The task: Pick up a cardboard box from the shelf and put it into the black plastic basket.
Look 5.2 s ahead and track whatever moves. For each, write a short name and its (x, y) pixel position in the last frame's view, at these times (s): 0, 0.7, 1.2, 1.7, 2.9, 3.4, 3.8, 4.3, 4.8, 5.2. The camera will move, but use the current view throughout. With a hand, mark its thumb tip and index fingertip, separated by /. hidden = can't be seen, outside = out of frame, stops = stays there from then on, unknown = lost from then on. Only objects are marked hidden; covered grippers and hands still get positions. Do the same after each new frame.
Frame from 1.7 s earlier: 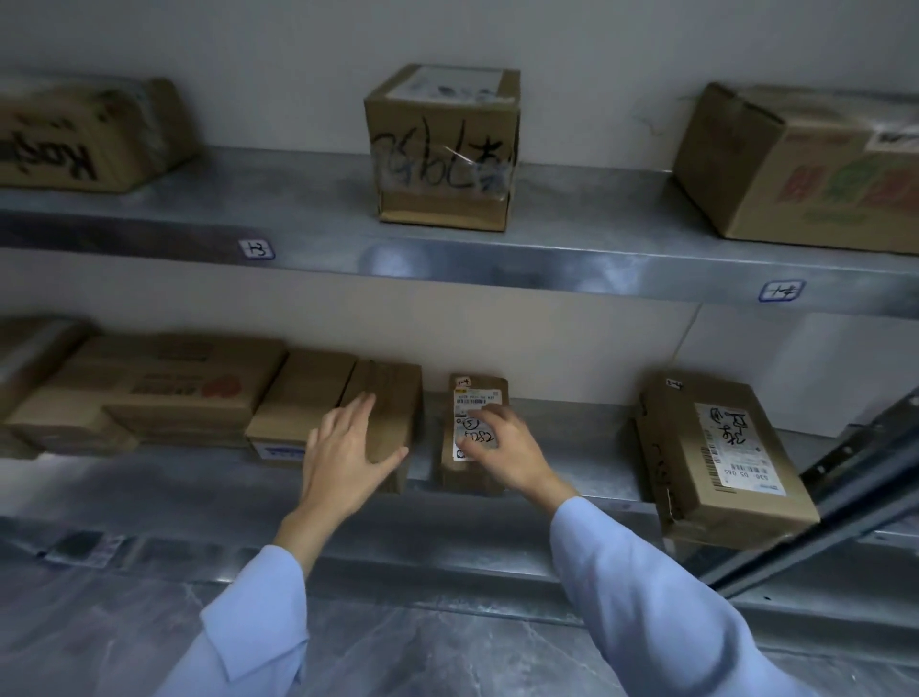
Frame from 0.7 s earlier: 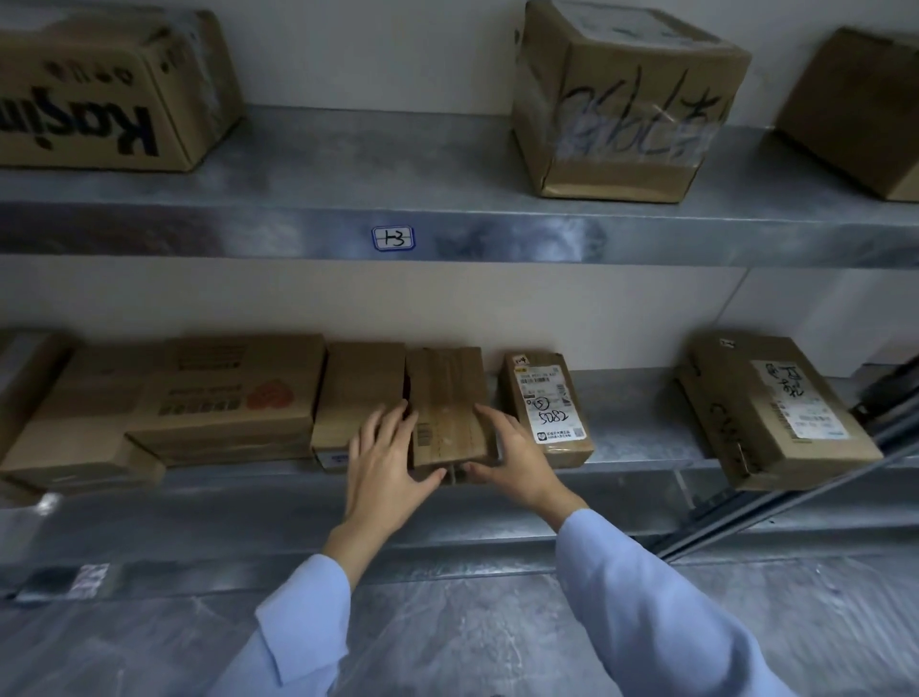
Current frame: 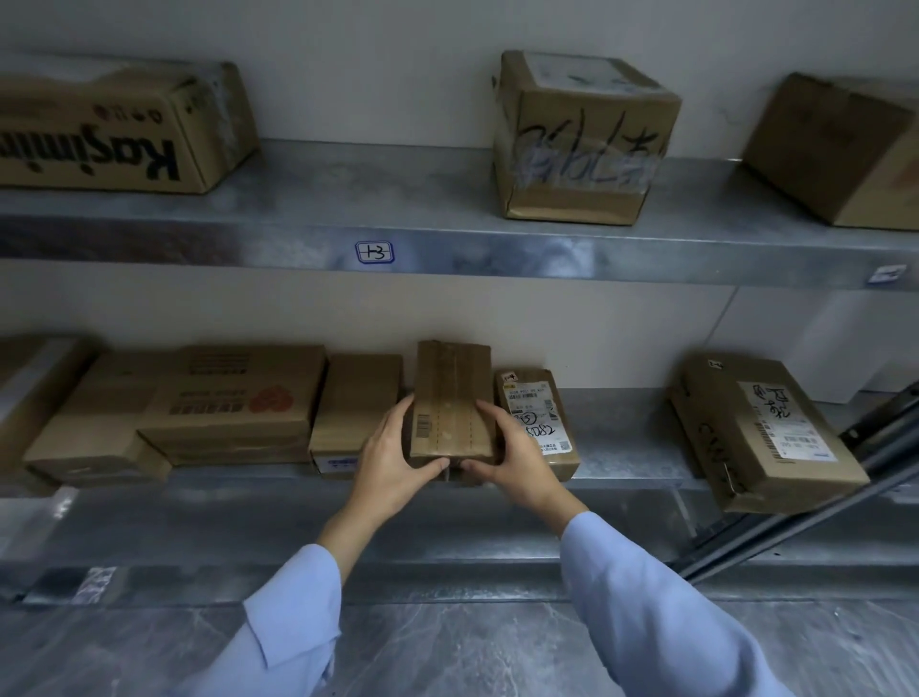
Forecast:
small taped cardboard box with blue note: (454, 405) (451, 370) (456, 369) (466, 373) (462, 382) (454, 397) (441, 393) (432, 368) (461, 372) (469, 383)
left hand: (447, 460)/(413, 393) (447, 425)/(408, 363) (447, 424)/(410, 356) (453, 423)/(410, 349) (440, 436)/(418, 374) (410, 421)/(385, 341) (396, 397)/(365, 327) (379, 400)/(349, 349) (391, 418)/(376, 364) (391, 424)/(368, 346)
right hand: (464, 465)/(478, 403) (462, 430)/(496, 355) (470, 421)/(497, 359) (471, 419)/(504, 350) (474, 438)/(500, 369) (483, 446)/(496, 374) (502, 415)/(516, 367) (517, 382)/(513, 349) (495, 405)/(531, 345) (509, 407)/(541, 348)

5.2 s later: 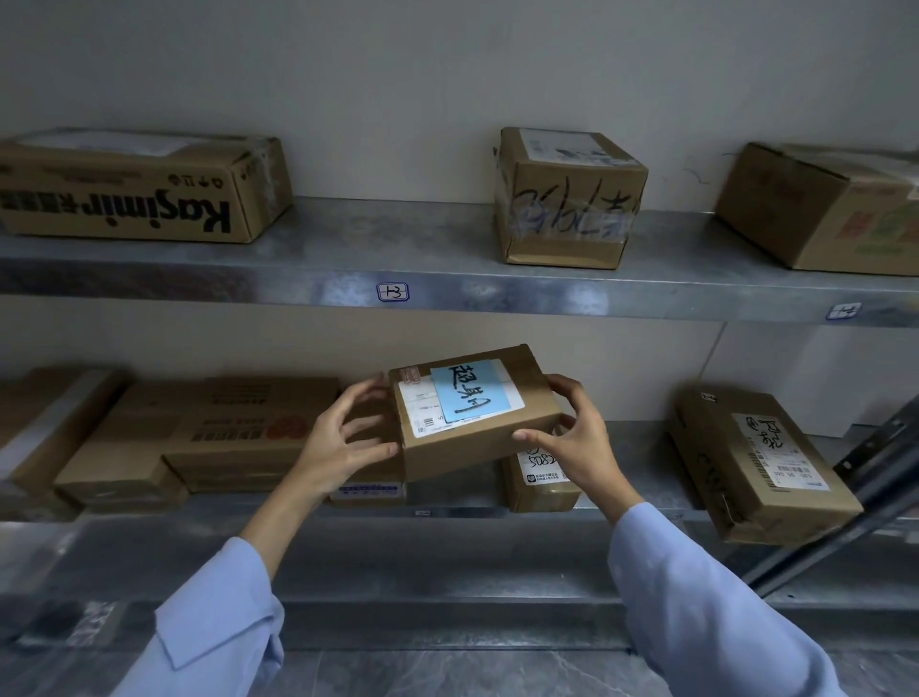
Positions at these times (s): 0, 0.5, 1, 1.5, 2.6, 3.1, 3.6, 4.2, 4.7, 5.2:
small taped cardboard box with blue note: (474, 410) (472, 422) (479, 402) (475, 397) (473, 489) outside outside hidden hidden hidden
left hand: (401, 448)/(382, 376) (429, 481)/(418, 399) (449, 471)/(427, 387) (457, 468)/(430, 391) (451, 617)/(424, 520) outside unknown
right hand: (511, 432)/(541, 379) (507, 439)/(543, 375) (514, 421)/(564, 356) (515, 425)/(539, 371) (502, 598)/(520, 536) outside unknown

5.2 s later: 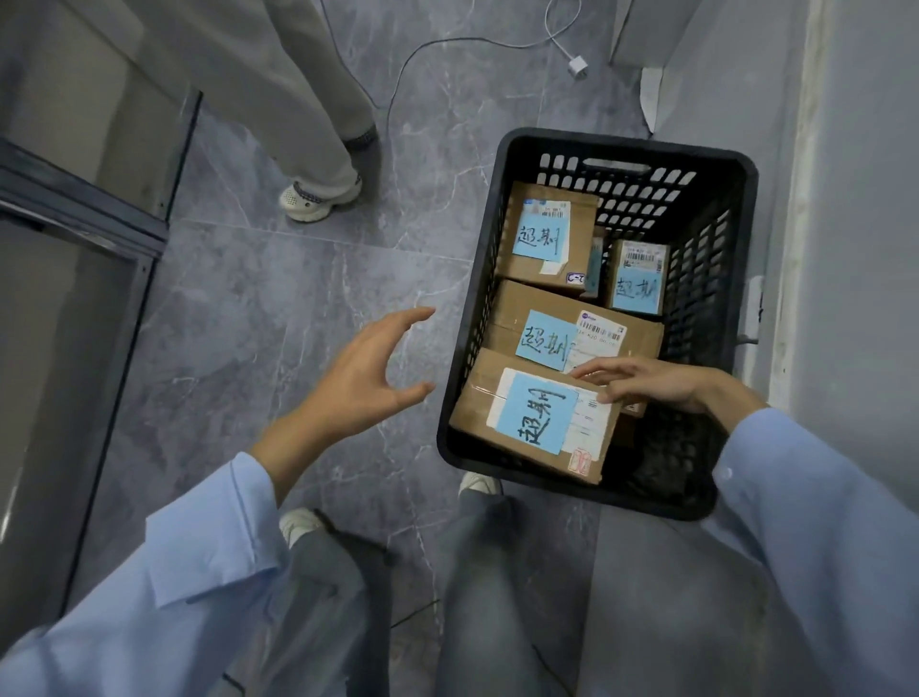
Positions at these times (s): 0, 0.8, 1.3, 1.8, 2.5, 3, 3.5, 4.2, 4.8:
left hand: (435, 379)/(432, 307) (449, 380)/(449, 312) (333, 374)/(328, 302) outside unknown
right hand: (590, 399)/(569, 379) (586, 429)/(585, 392) (494, 370)/(502, 325) outside unknown

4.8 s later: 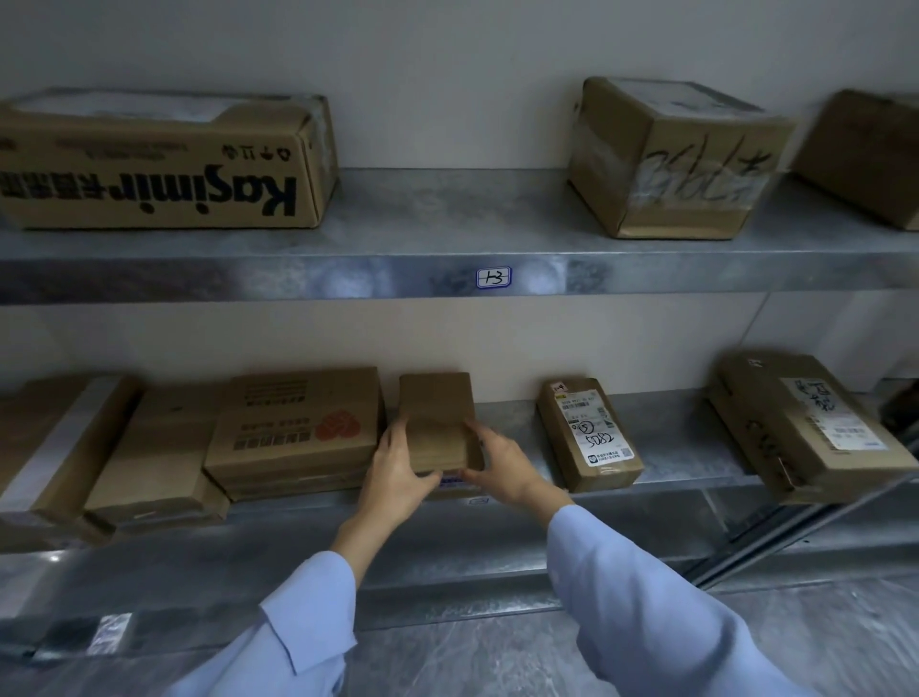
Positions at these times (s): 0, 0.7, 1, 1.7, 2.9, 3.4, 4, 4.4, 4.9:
small plain cardboard box with white label: (438, 428) (438, 388) (442, 388) (452, 388) (446, 425) (447, 427) stops
left hand: (443, 470)/(403, 412) (433, 443)/(391, 372) (432, 438)/(394, 366) (448, 446)/(402, 369) (441, 476)/(411, 423) (439, 478)/(412, 427) (343, 466)/(307, 421) (253, 471)/(203, 425) (253, 467)/(218, 411)
right hand: (461, 473)/(468, 419) (460, 443)/(473, 381) (457, 435)/(489, 362) (454, 442)/(481, 373) (467, 475)/(484, 419) (472, 477)/(484, 419) (409, 434)/(421, 392) (349, 449)/(368, 385) (339, 467)/(369, 396)

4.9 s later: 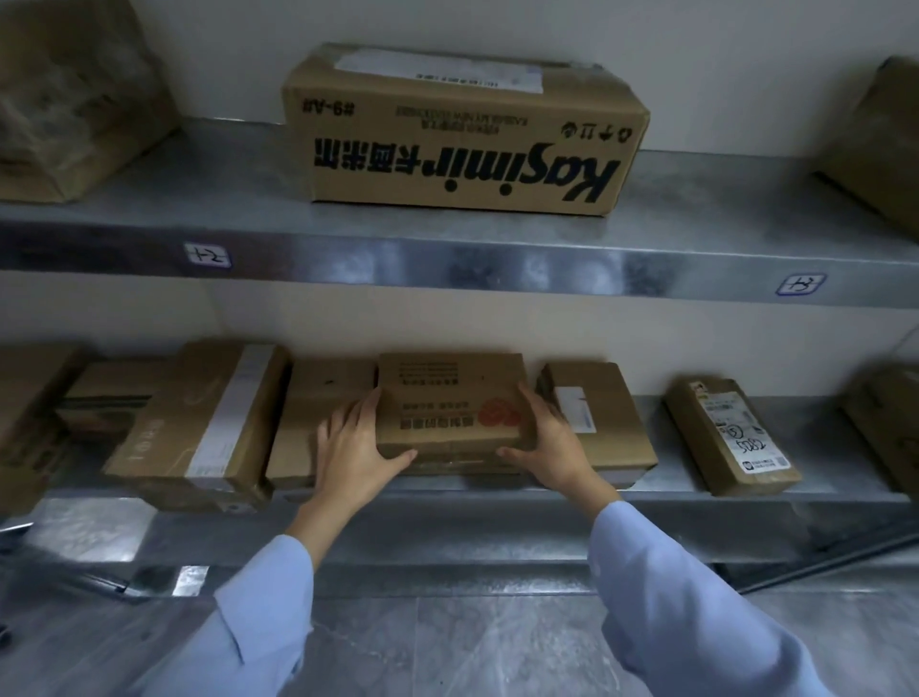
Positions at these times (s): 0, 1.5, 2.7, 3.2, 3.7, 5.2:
cardboard box with red logo and blue note: (452, 411) (488, 384) (484, 388) (445, 384) (435, 405) (470, 389)
left hand: (415, 447)/(376, 389) (436, 433)/(383, 358) (432, 440)/(386, 375) (392, 415)/(338, 356) (369, 434)/(335, 374) (421, 466)/(396, 382)
right hand: (496, 454)/(521, 383) (543, 432)/(587, 367) (544, 438)/(575, 374) (543, 435)/(551, 375) (523, 467)/(562, 348) (520, 477)/(545, 379)

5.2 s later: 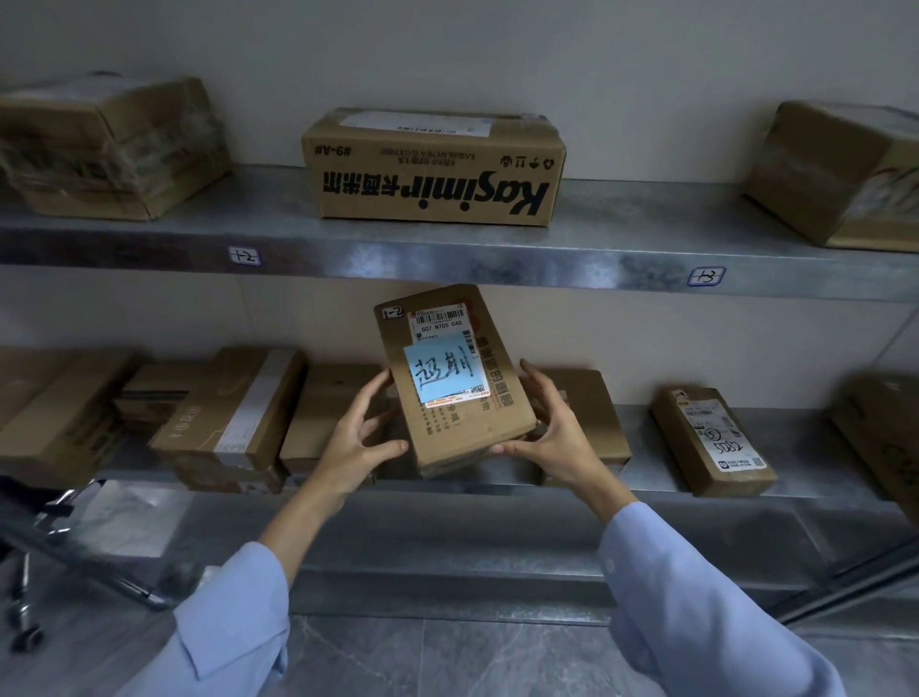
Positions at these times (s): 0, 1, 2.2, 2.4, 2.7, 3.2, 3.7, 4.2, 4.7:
cardboard box with red logo and blue note: (452, 378) (456, 420) outside outside hidden hidden hidden hidden hidden
left hand: (408, 442)/(389, 370) (437, 517)/(396, 432) outside outside unknown
right hand: (493, 454)/(518, 371) (484, 512)/(508, 427) outside outside unknown

